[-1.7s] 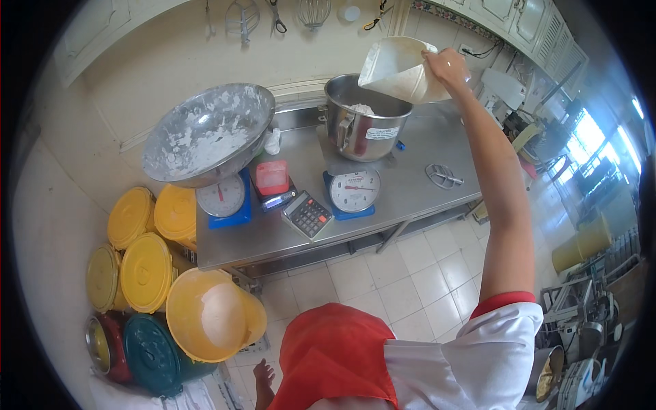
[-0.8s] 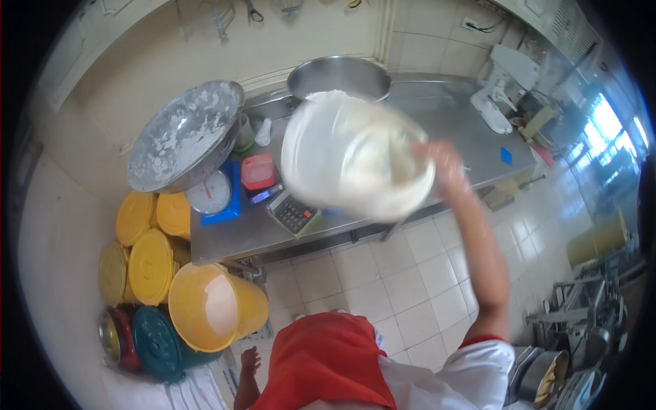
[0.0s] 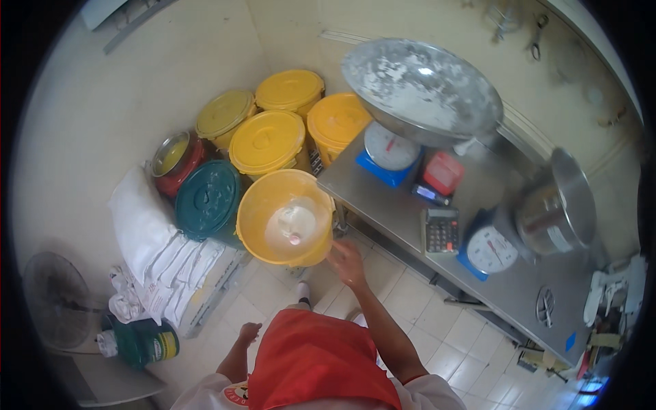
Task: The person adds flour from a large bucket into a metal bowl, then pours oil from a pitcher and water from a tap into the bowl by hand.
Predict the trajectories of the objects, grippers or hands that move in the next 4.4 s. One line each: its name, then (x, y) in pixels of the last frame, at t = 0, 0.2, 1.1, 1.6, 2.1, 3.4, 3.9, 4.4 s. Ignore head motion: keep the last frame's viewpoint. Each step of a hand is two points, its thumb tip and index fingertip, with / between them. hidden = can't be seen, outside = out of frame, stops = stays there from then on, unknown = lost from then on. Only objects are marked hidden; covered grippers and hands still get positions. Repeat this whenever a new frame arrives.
translucent plastic jug scoop: hidden hidden hidden hidden hidden (437, 285) (612, 231) (604, 225)
yellow bucket lid: (268, 141) (268, 141) (267, 143) (249, 119) (250, 123) (255, 139) stops
left hand: (262, 324)/(260, 328) (250, 314)/(249, 319) (251, 171)/(252, 175) (232, 121)/(242, 122) (236, 124)/(245, 124) (240, 205)/(247, 208) (238, 222)/(241, 221) (231, 253)/(237, 255)
right hand: (327, 254)/(331, 241) (355, 276)/(356, 273) (301, 224)/(304, 224) (273, 153)/(272, 156) (280, 158)/(282, 162) (442, 332)/(447, 337) (627, 227)/(629, 249) (615, 222)/(621, 238)

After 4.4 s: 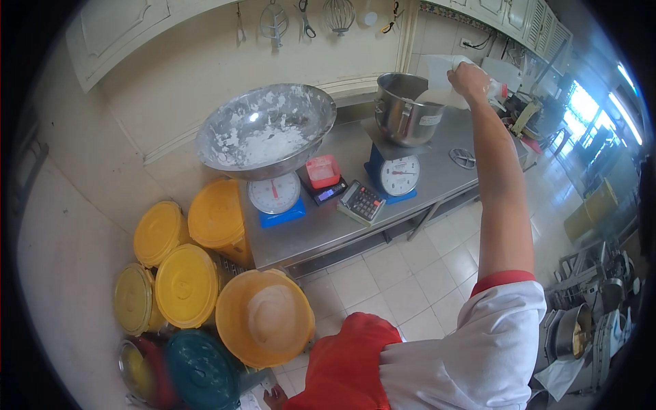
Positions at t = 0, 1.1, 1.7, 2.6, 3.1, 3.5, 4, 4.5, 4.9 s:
translucent plastic jug scoop: (448, 82) (433, 81) (407, 196) hidden hidden hidden hidden hidden hidden
yellow bucket lid: (187, 285) (187, 285) (187, 285) (174, 283) (196, 282) stops
steel mixer bowl: (408, 110) (408, 110) (408, 110) (408, 110) (408, 110) (408, 110) (418, 108) (448, 101) (451, 146)
left hand: (266, 385)/(270, 381) (254, 386)/(258, 385) (229, 332)/(230, 334) (173, 294)/(180, 287) (357, 255)/(362, 258) (417, 177)/(415, 181) (410, 101)/(398, 111) (434, 93)/(432, 102) (436, 141)/(437, 148)
right hand: (453, 73)/(464, 74) (442, 69)/(451, 76) (449, 192)/(441, 195) (236, 315)/(242, 299) (446, 352)/(446, 354) (454, 365)/(450, 365) (471, 308)/(467, 310) (494, 202)/(491, 203) (475, 150)/(468, 155)

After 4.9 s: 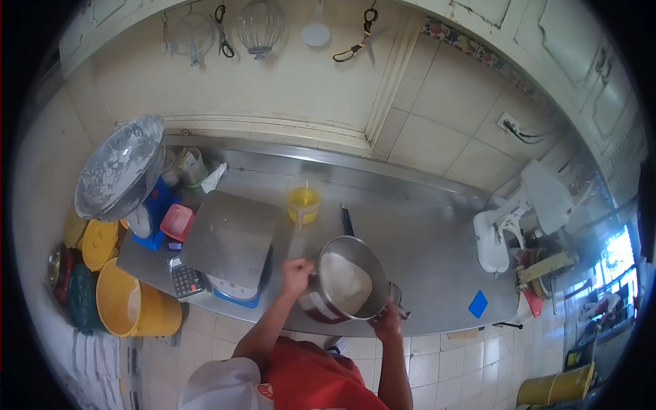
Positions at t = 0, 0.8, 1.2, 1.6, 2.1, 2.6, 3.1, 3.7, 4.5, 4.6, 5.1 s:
steel mixer bowl: (345, 279) (325, 275) stops
white measuring cup: (316, 34) (316, 34) (315, 32) (332, 7) (370, 243) (400, 263) (424, 285) (389, 259) (350, 261) stops
clear oil pitcher: (302, 203) (302, 203) (302, 203) (302, 203) (302, 203) (303, 201) (306, 199) (316, 169) (310, 227) stops
left hand: (310, 264)/(304, 273) (329, 171)/(319, 153) (321, 38)/(297, 28) outside (356, 259)/(367, 257) (300, 202)/(282, 209) (303, 197)/(303, 197) (298, 147)/(294, 154) (305, 201)/(287, 202) (306, 201)/(288, 199) (307, 207)/(291, 198)
right hand: (392, 302)/(381, 299) (365, 280)/(371, 284) (398, 293)/(401, 292) (393, 307)/(395, 307) (392, 260)/(375, 266) (404, 287)/(405, 284) (425, 296)/(421, 298) (397, 272)/(396, 279) (365, 273)/(371, 282) (365, 274)/(370, 284) (361, 278)/(367, 284)

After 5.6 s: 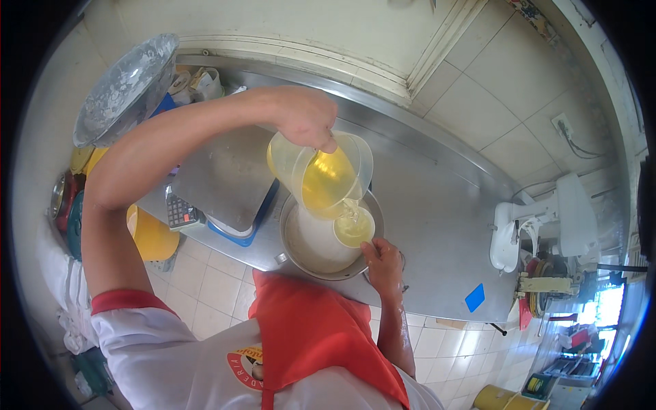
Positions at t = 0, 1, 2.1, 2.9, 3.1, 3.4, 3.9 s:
white measuring cup: (354, 228) (365, 222) (353, 221) (350, 223) (351, 223) (360, 220) (365, 217)
clear oil pitcher: (323, 173) (327, 161) (315, 174) (318, 173) (320, 173) (323, 168) (328, 159)
left hand: (324, 146)/(302, 131) (311, 129)/(296, 130) (322, 150)/(298, 137) (324, 151)/(301, 137) (323, 152)/(301, 138) (315, 140)/(295, 132) (315, 131)/(296, 128)

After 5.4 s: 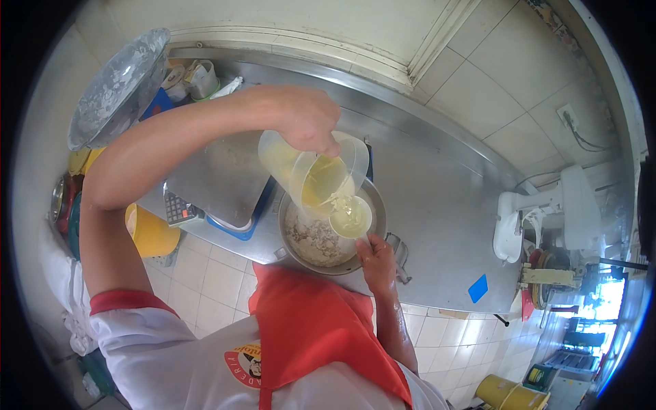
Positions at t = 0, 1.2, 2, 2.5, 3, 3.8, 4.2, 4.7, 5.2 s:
white measuring cup: (351, 217) (365, 211) (353, 215) (349, 216) (350, 216) (363, 211) (361, 206) (360, 222) (351, 232)
clear oil pitcher: (317, 170) (321, 155) (319, 174) (318, 171) (320, 152) (323, 127) (318, 99) (327, 124) (321, 122)
left hand: (335, 150)/(302, 139) (319, 124)/(292, 121) (346, 153)/(309, 143) (347, 152)/(310, 137) unknown
right hand: (361, 241)/(359, 245) (377, 238)/(377, 230) (362, 242)/(360, 243) (360, 242)/(358, 243) (362, 239)/(359, 247) (371, 235)/(369, 241) (366, 238)/(369, 230) (359, 260)/(365, 244) (379, 267)/(371, 248)

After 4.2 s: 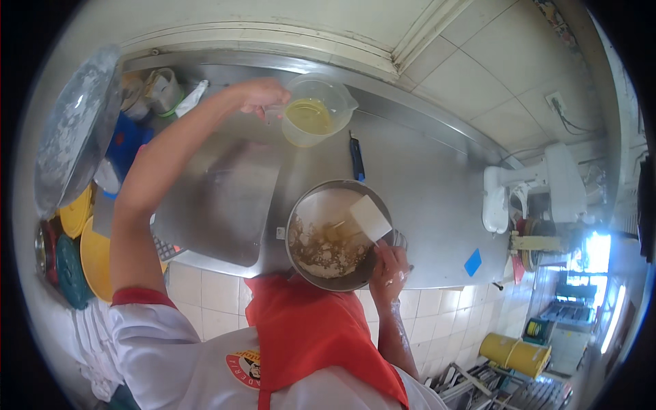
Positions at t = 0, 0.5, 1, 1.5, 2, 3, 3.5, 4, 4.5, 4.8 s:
steel mixer bowl: (338, 236) (338, 236) (338, 236) (333, 224) (296, 270) outside outside outside outside outside
white measuring cup: (370, 219) (375, 239) (364, 246) (365, 235) (313, 249) outside outside outside outside outside
clear oil pitcher: (315, 110) (311, 122) (306, 121) (306, 121) (306, 121) hidden hidden hidden hidden hidden
left hand: (290, 101)/(285, 108) (280, 112)/(280, 114) (302, 193)/(305, 179) (302, 263)/(291, 263) (282, 316)/(278, 313) outside outside outside outside outside
right hand: (380, 251)/(382, 242) (378, 275)/(383, 261) (394, 275)/(386, 260) (378, 219)/(372, 217) (345, 248)/(337, 240) outside outside outside outside outside

